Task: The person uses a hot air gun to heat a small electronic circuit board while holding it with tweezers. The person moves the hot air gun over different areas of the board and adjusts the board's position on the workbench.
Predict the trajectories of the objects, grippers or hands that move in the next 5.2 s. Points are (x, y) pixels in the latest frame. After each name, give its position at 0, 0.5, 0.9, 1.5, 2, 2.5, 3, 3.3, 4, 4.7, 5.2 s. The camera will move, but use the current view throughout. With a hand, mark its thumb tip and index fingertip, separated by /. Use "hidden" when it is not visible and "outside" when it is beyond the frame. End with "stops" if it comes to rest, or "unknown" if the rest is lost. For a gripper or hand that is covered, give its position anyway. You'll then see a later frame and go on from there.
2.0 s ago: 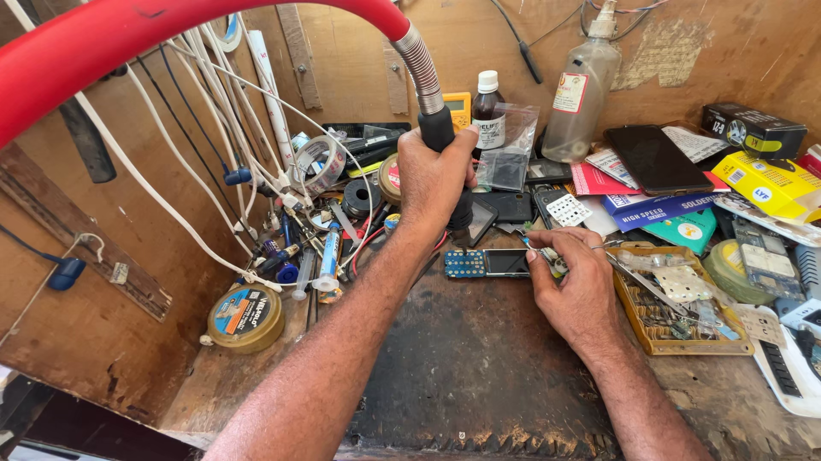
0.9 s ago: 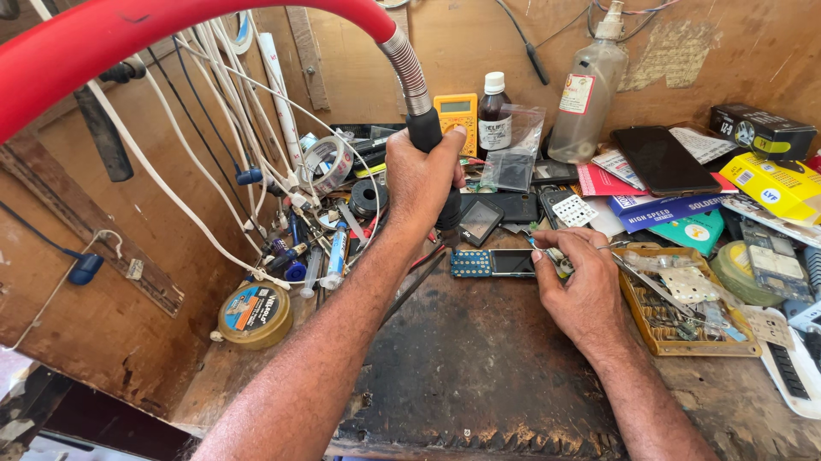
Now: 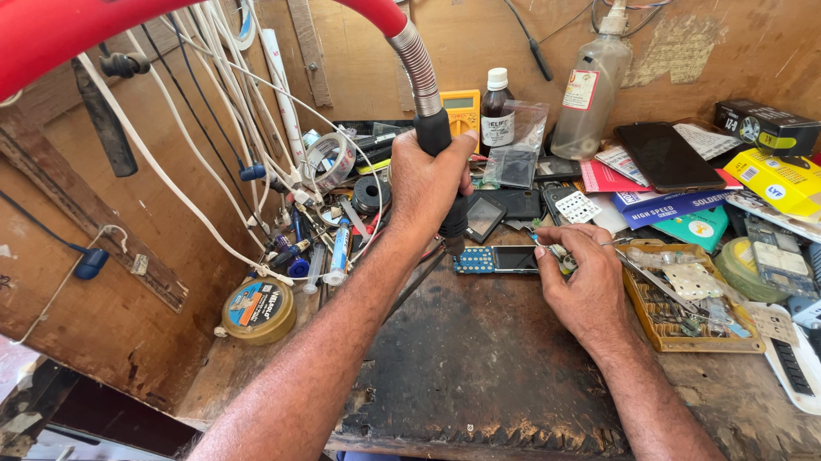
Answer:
hot air gun with black handle and red hose: (435, 137) (438, 141) (447, 141) (461, 140) (470, 138) (465, 135) (457, 131) (456, 132) (440, 135) (430, 136) (441, 135)
left hand: (471, 133)/(469, 161) (477, 138)/(473, 165) (487, 138)/(481, 165) (500, 138)/(492, 173) (510, 136)/(501, 173) (503, 132)/(499, 165) (497, 127)/(491, 154) (495, 128)/(491, 157) (477, 131)/(475, 158) (467, 129)/(463, 159) (480, 127)/(475, 156)

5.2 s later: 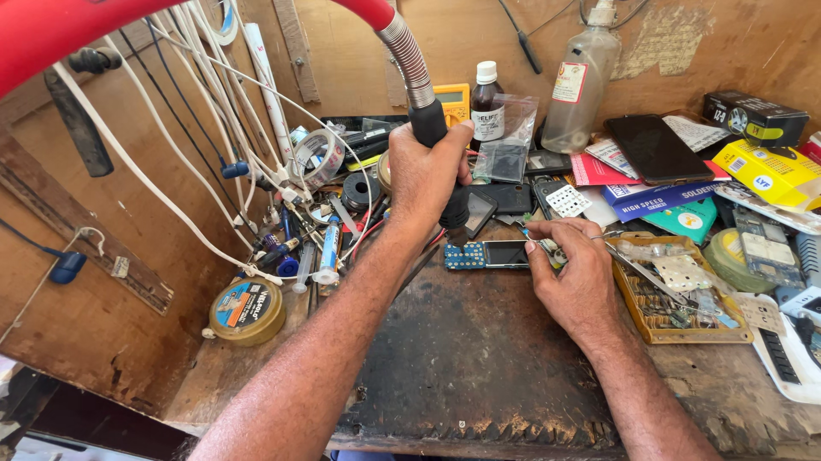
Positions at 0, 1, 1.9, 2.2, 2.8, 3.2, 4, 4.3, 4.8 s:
hot air gun with black handle and red hose: (430, 131) (450, 128) (446, 132) (441, 137) (422, 136) (414, 137) (421, 137) (430, 135) (445, 135)
left hand: (469, 122)/(464, 151) (490, 123)/(485, 153) (490, 129)/(484, 162) (483, 134)/(477, 161) (462, 132)/(461, 157) (454, 134)/(451, 159) (461, 134)/(458, 159) (472, 129)/(469, 156) (486, 131)/(481, 160)

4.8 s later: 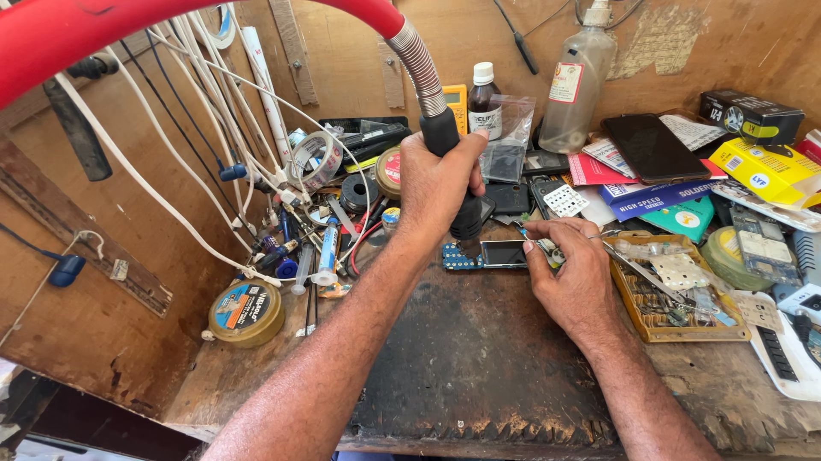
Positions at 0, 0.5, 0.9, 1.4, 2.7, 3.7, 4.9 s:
hot air gun with black handle and red hose: (441, 136) (444, 133) (443, 131) (440, 125) (427, 127) (401, 129) (406, 134)
left hand: (482, 132)/(477, 161) (485, 129)/(480, 160) (484, 123)/(479, 156) (480, 117)/(477, 150) (465, 119)/(462, 145) (436, 121)/(437, 153) (445, 128)/(444, 155)

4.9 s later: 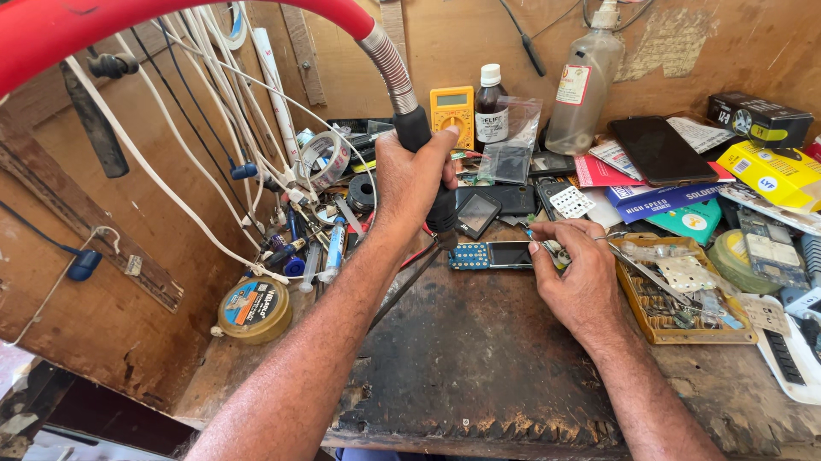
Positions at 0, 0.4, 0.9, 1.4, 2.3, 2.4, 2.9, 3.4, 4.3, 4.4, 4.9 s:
hot air gun with black handle and red hose: (414, 134) (416, 138) (435, 135) (450, 132) (443, 124) (445, 126) (439, 130) (438, 128) (432, 131) (429, 125) (439, 127)
left hand: (453, 129)/(452, 156) (455, 135)/(452, 159) (476, 130)/(473, 157) (492, 129)/(485, 159) (483, 115)/(479, 143) (486, 120)/(482, 148) (481, 122)/(477, 151) (479, 120)/(477, 150) (469, 123)/(466, 152) (464, 120)/(463, 149) (475, 120)/(473, 152)

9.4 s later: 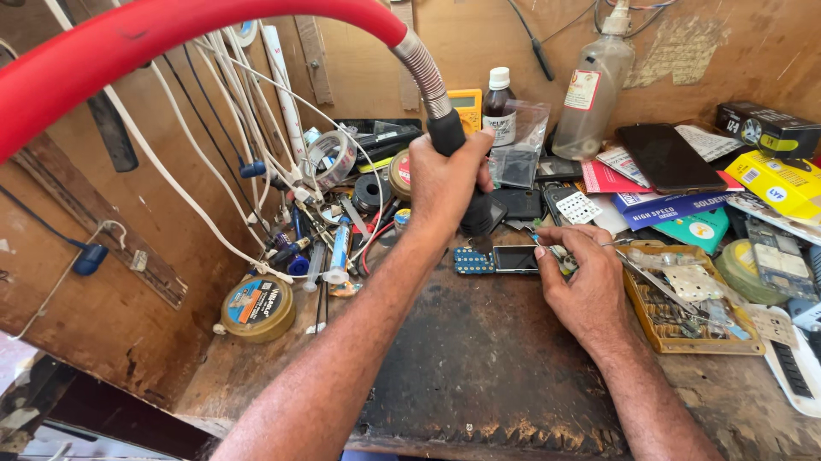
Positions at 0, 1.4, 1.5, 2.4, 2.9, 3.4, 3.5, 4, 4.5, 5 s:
hot air gun with black handle and red hose: (448, 138) (443, 133) (446, 132) (422, 134) (420, 135) (443, 133) (443, 133) (415, 134) (431, 134) (415, 135)
left hand: (486, 126)/(484, 156) (480, 123)/(481, 151) (482, 121)/(481, 149) (458, 122)/(458, 151) (458, 123)/(456, 153) (480, 122)/(481, 146) (480, 124)/(481, 147) (452, 126)/(452, 155) (467, 124)/(470, 151) (453, 123)/(452, 155)

